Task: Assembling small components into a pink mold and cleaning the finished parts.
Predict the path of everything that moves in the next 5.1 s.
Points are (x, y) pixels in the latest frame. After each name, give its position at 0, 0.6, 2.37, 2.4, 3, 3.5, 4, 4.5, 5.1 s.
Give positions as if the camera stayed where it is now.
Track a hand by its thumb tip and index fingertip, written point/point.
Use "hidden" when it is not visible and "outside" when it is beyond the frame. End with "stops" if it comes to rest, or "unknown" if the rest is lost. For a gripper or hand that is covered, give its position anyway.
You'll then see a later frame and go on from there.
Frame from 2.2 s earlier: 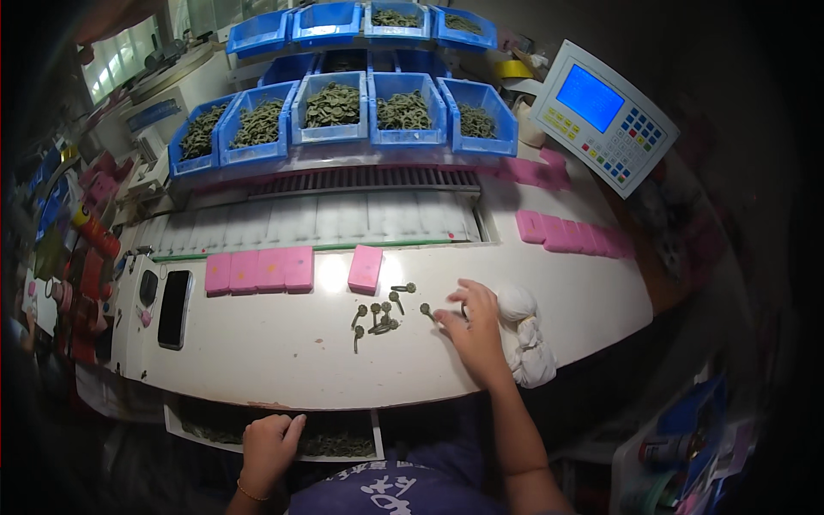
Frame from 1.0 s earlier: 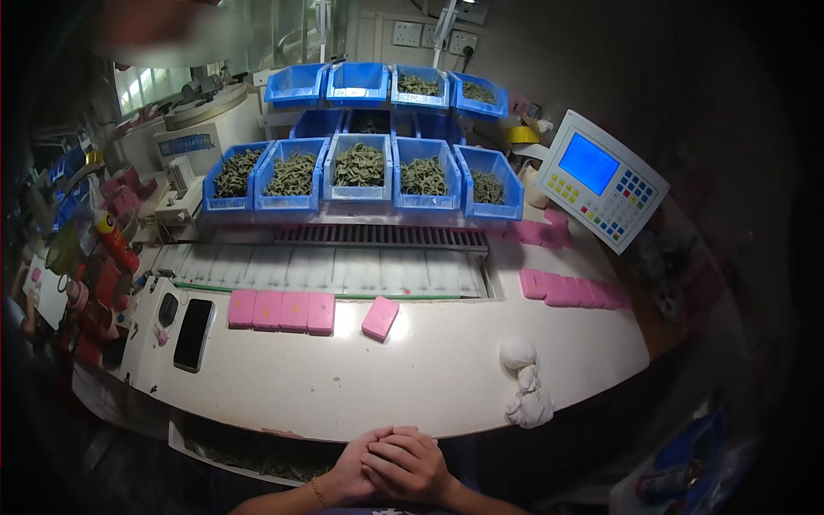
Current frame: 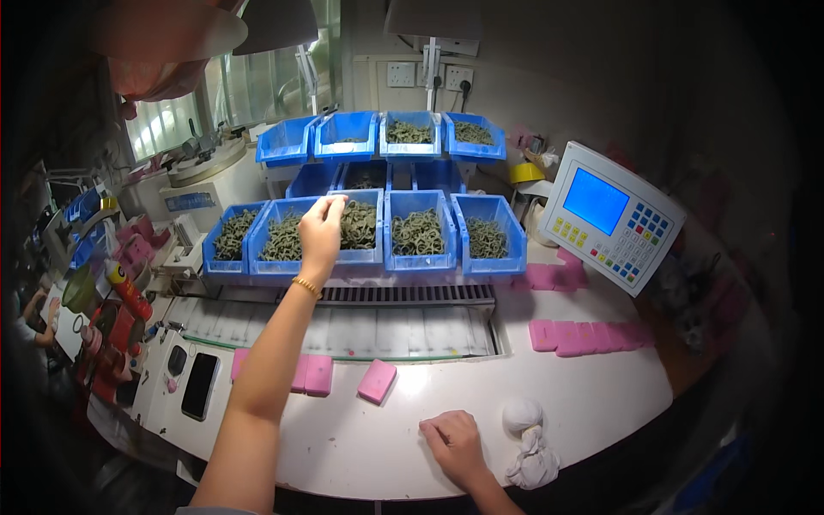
pink rubber mold: (376, 381) (377, 379) (338, 461) (338, 462) (364, 471) (365, 478) (342, 474) (356, 499) (366, 487)
olive-green molded wax piece: hidden hidden hidden hidden hidden hidden (332, 454) (356, 465) (399, 458)
left hand: (336, 203)/(341, 202) (333, 506)/(339, 514) (368, 481)/(345, 448) (367, 480)/(344, 447) (381, 483)/(362, 459) (383, 486)/(367, 459) (300, 433)/(352, 451) (339, 445)/(377, 466) (345, 442)/(389, 455)
right hand: (424, 427)/(425, 428) (377, 397)/(389, 358) (368, 486)/(363, 471) (362, 496)/(354, 482) (360, 485)/(362, 449) (365, 456)/(361, 443) (360, 505)/(377, 469) (373, 481)/(355, 469) (517, 433)/(517, 400)

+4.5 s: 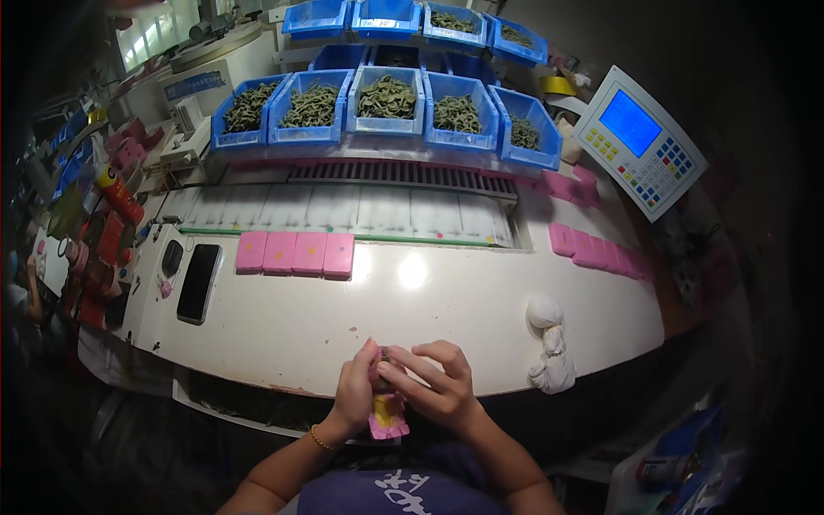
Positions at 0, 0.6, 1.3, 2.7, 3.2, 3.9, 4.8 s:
pink rubber mold: (386, 402) (392, 387) (397, 413) (420, 369) (433, 388) (442, 380) (312, 336)
white cloth powder pouch: (550, 344) (550, 345) (418, 367) (522, 309) stops
olive-green molded wax piece: (384, 360) (424, 354) stops
left hand: (362, 339)/(401, 363) (369, 334)/(411, 351) (380, 331)/(416, 358) (395, 331)/(421, 356) (413, 358)/(428, 379) (429, 389)/(428, 370) (327, 346)/(310, 321)
right hand: (400, 380)/(387, 364) (535, 336)/(538, 301) (439, 386)/(412, 371) (447, 360)/(447, 339) (444, 366)/(441, 358) (440, 392)/(440, 369) (449, 363)/(454, 345)

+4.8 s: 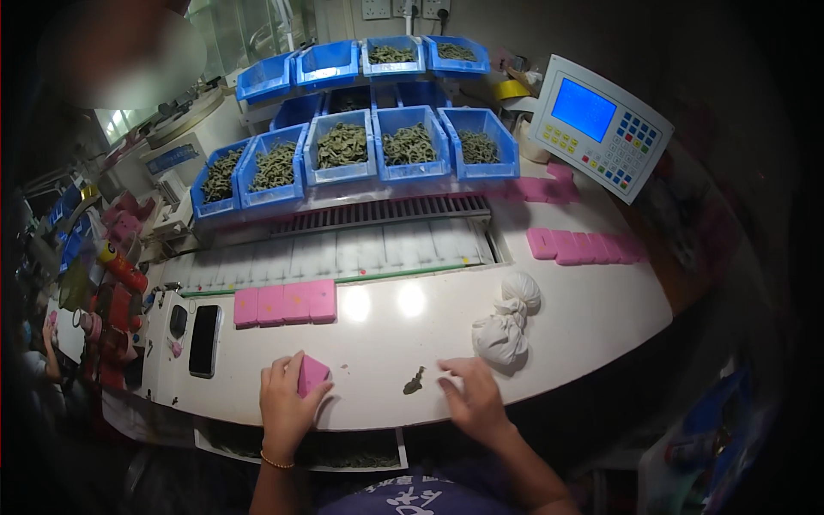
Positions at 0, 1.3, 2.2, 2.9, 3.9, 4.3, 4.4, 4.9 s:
pink rubber mold: (310, 375) (204, 259) stops
pink rubber mold: (322, 300) (350, 348) (399, 391) (374, 386) (381, 388) (366, 390) stops
olive-green molded wax piece: hidden hidden (416, 387) (385, 379) (403, 356) (423, 349) stops
left hand: (326, 382)/(308, 361) (363, 362)/(348, 336) (395, 407)/(379, 378) (375, 410)/(368, 394) (389, 407)/(385, 389) (367, 386)/(370, 370) (353, 378)/(374, 367) (344, 360)/(379, 366)
right hand: (441, 384)/(440, 368) (425, 370)/(421, 351) (427, 377)/(402, 367) (406, 358)/(399, 340) (409, 377)/(406, 355) (367, 434)/(374, 439) (368, 430)/(368, 438) (518, 307)/(523, 274)

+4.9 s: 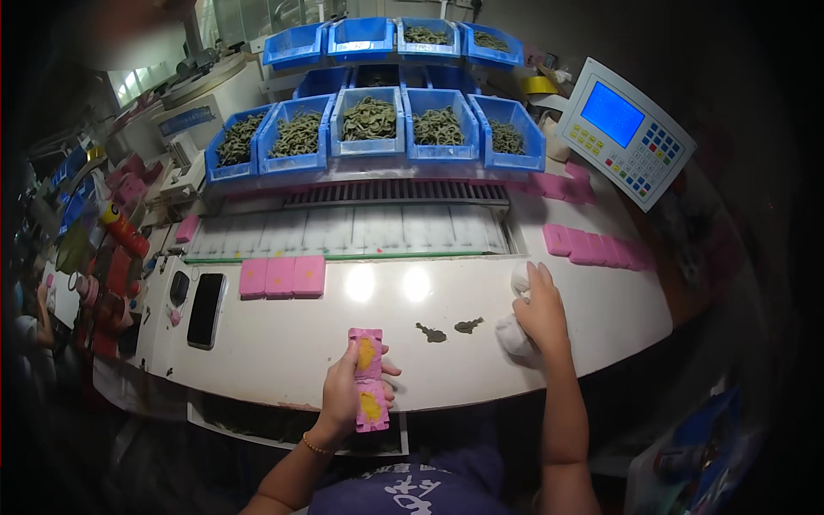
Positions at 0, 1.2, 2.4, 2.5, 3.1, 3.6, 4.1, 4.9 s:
pink rubber mold: (368, 379) (367, 350) (362, 357) (369, 358) (397, 369) (399, 368) (343, 351) (288, 220)
white cloth powder pouch: (521, 318) (396, 418) (538, 308) stops
left hand: (350, 341)/(385, 350) (338, 323)/(370, 330) (376, 367)/(354, 330) (378, 371)/(361, 331) (389, 391)/(388, 350) (391, 391)/(388, 350) (352, 367)/(336, 332) (371, 293)/(366, 274)
right hand: (526, 301)/(533, 268) (417, 437)/(393, 406) (438, 370)/(441, 352) (427, 374)/(431, 356) (403, 390)/(408, 377) (406, 387)/(411, 368) (433, 383)/(437, 364) (451, 361)/(452, 350)

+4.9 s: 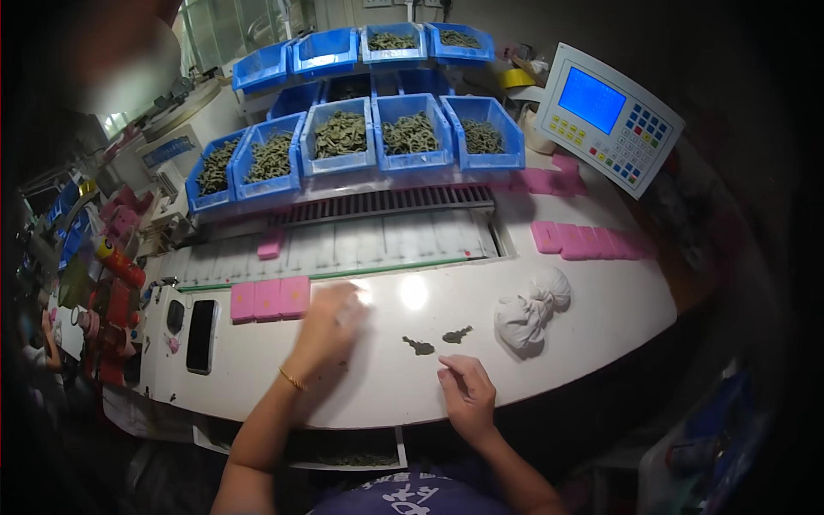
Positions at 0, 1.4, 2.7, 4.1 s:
left hand: (359, 310)/(353, 291) (395, 400)/(400, 400) (417, 393)/(420, 395) (375, 454)/(361, 451)
right hand: (443, 373)/(443, 362) (435, 372)/(437, 354) (421, 395)/(416, 382) (450, 347)/(452, 336)

